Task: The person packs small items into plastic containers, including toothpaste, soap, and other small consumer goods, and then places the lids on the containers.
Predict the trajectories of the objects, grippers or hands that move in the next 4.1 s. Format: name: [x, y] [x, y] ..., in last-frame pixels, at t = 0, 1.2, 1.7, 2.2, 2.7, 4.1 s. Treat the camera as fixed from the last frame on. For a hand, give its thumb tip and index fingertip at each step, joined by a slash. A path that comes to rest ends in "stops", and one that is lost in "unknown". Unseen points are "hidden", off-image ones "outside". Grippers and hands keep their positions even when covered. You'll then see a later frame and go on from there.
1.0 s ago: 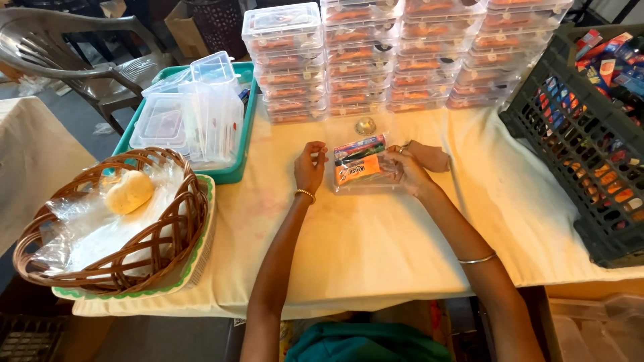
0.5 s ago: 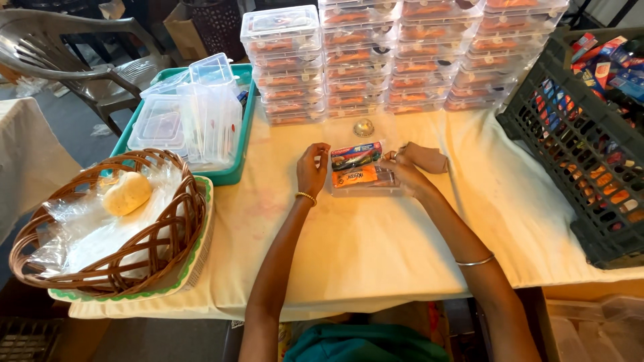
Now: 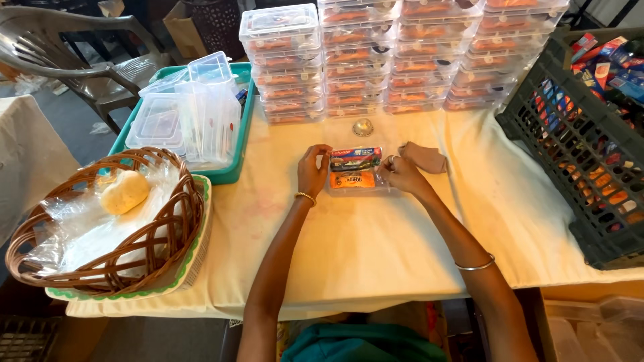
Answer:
small round shiny tin: [362, 128] [362, 128] [362, 128] [362, 128] [362, 128] [405, 184]
left hand: [327, 152]/[328, 149] [341, 183]/[350, 162] [342, 175]/[347, 161] [335, 143]/[327, 133] [331, 151]/[317, 135] [315, 149]/[323, 153]
right hand: [376, 167]/[383, 171] [378, 183]/[376, 160] [378, 186]/[376, 159] [381, 188]/[378, 164] [417, 140]/[423, 126] [418, 157]/[417, 148]

